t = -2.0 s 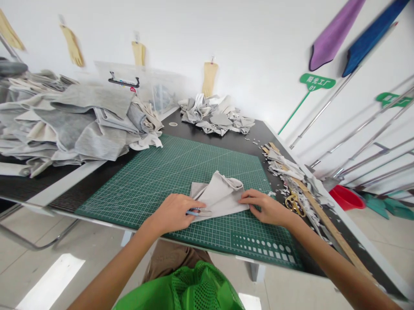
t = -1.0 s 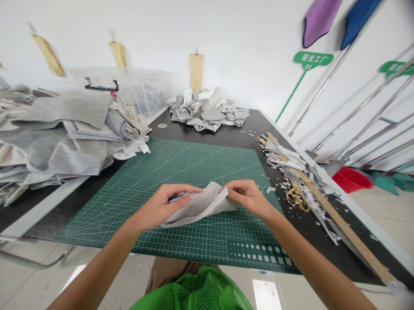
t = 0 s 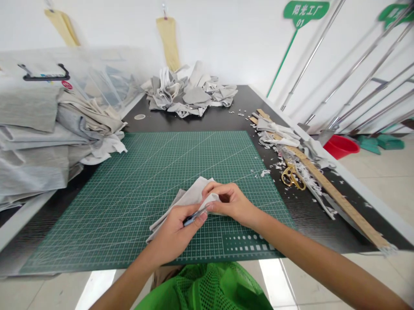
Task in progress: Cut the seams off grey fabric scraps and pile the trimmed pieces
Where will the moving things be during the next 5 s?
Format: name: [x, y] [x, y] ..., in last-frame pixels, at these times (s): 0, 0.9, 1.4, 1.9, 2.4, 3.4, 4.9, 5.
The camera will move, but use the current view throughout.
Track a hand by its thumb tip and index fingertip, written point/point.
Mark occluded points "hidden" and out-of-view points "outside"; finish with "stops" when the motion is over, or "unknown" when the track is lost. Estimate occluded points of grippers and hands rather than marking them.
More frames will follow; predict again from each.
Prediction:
light grey fabric piece: [189, 203] [199, 215] [194, 213] stops
blue-handled thread snips: [193, 218] [197, 195] [192, 201] stops
left hand: [207, 212]/[212, 219] [204, 200]/[218, 189] [202, 207]/[208, 198] [201, 205]/[205, 195] [200, 204]/[203, 198] [201, 206]/[204, 194] [200, 206]/[203, 196] [199, 205]/[202, 197]
right hand: [206, 209]/[206, 208] [209, 209]/[210, 211] stops

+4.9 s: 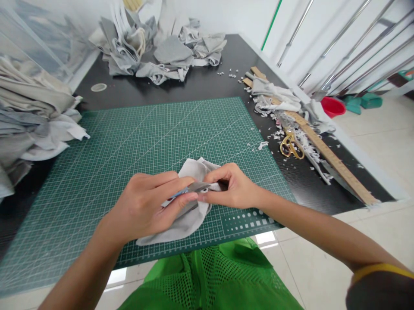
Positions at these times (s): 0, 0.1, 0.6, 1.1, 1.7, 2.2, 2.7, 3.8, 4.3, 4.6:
light grey fabric piece: [182, 212] [183, 212] [182, 213] [182, 213] [181, 211] [188, 200] [189, 188] [187, 191] [188, 200] [191, 200]
blue-handled thread snips: [182, 192] [182, 192] [180, 196] [182, 193] [174, 186] [167, 182] [164, 187] [165, 188] [181, 190] [186, 186]
left hand: [191, 198]/[193, 186] [190, 197]/[193, 187] [191, 199]/[195, 183] [191, 198]/[194, 189] [186, 190]/[189, 176] [187, 196]/[187, 164] [180, 186]/[179, 193] [181, 190]/[188, 180] [195, 203]/[199, 184] [195, 191]/[199, 185]
right hand: [198, 204]/[208, 202] [199, 203]/[205, 201] [199, 204]/[206, 202] [199, 204]/[204, 202] [199, 200]/[205, 199] [205, 166]/[202, 168] [210, 155]/[206, 153] [229, 179]/[218, 155] [230, 187]/[218, 170] [235, 191]/[221, 175]

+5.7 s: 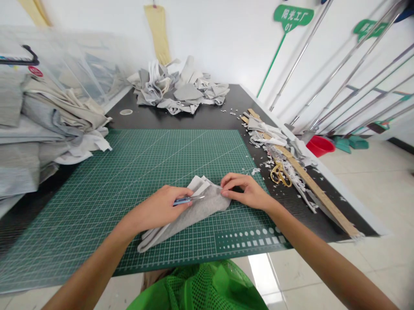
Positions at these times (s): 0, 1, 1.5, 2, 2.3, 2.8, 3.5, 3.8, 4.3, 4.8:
light grey fabric piece: [188, 210] [188, 212] [185, 212] [194, 218] [193, 221] [192, 222] [181, 196] [185, 200] [189, 200] [196, 199]
blue-handled thread snips: [186, 200] [186, 201] [182, 203] [209, 262] [207, 265] [204, 270] [199, 227] [192, 248] [173, 194] [178, 187]
left hand: [192, 202]/[199, 199] [189, 204]/[195, 200] [187, 205]/[197, 199] [193, 257]/[213, 241] [198, 263]/[211, 246] [197, 257]/[209, 242] [187, 220]/[203, 208] [180, 237]/[196, 224] [169, 198]/[172, 185] [184, 190]/[184, 190]
right hand: [224, 194]/[222, 196] [280, 164]/[277, 162] [236, 187]/[230, 175] [236, 223]/[218, 210] [247, 231]/[230, 200] [196, 196]/[194, 177] [206, 195]/[198, 198] [215, 208]/[205, 208] [217, 215]/[204, 211] [222, 218]/[207, 211]

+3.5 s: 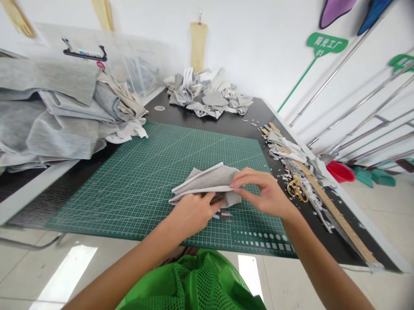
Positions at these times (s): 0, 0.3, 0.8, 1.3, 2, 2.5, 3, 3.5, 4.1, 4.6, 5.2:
light grey fabric piece: [210, 185] [211, 191] [214, 191] [221, 191] [219, 193] [214, 195] [212, 195] [215, 194] [217, 196] [222, 197] [220, 202]
blue-handled thread snips: [220, 216] [214, 233] [201, 184] [208, 177] [222, 223] [223, 231] [223, 231] [224, 232] [211, 240] [205, 210] [204, 212]
left hand: [210, 208]/[225, 201] [204, 221]/[218, 213] [198, 186]/[200, 176] [214, 180]/[212, 181] [210, 216]/[222, 205] [211, 220]/[221, 211] [211, 220]/[220, 211] [213, 223]/[220, 213] [199, 235]/[217, 217] [198, 212]/[203, 200] [195, 213]/[203, 201]
right hand: [236, 187]/[230, 188] [238, 202]/[229, 200] [237, 210]/[226, 204] [242, 214]/[229, 204] [257, 220]/[253, 214] [232, 194]/[222, 183] [234, 200]/[226, 192] [232, 215]/[223, 208] [233, 222]/[221, 210] [238, 226]/[224, 214] [205, 183]/[205, 178]

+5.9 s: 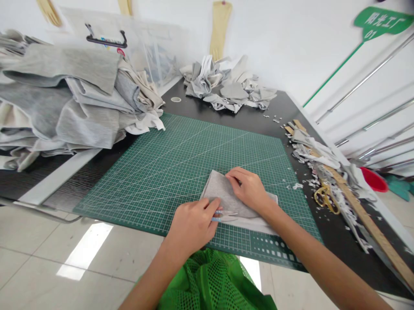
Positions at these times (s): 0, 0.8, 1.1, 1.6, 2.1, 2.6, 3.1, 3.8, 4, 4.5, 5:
right hand: [230, 176]/[225, 180] [227, 178]/[223, 180] [232, 173]/[228, 176] [324, 181]/[323, 179] [307, 178]/[307, 175] [211, 179]/[206, 177] [210, 178]/[207, 181] [256, 158]/[253, 159] [304, 165]/[303, 164] [322, 184]/[323, 180] [304, 188]/[297, 180]

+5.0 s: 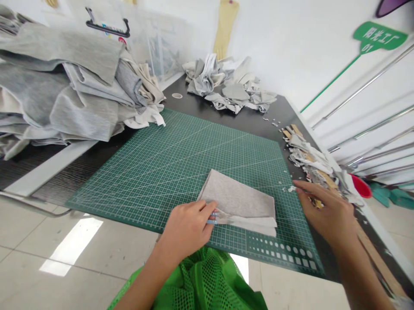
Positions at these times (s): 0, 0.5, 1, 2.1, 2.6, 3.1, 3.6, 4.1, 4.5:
right hand: [301, 192]/[294, 183] [231, 204]/[228, 201] [234, 202]/[232, 207] [326, 200]/[323, 196] [260, 186]/[255, 180] [221, 183]/[217, 184] [226, 178]/[222, 182] [320, 185]/[319, 182] [323, 199]/[319, 194]

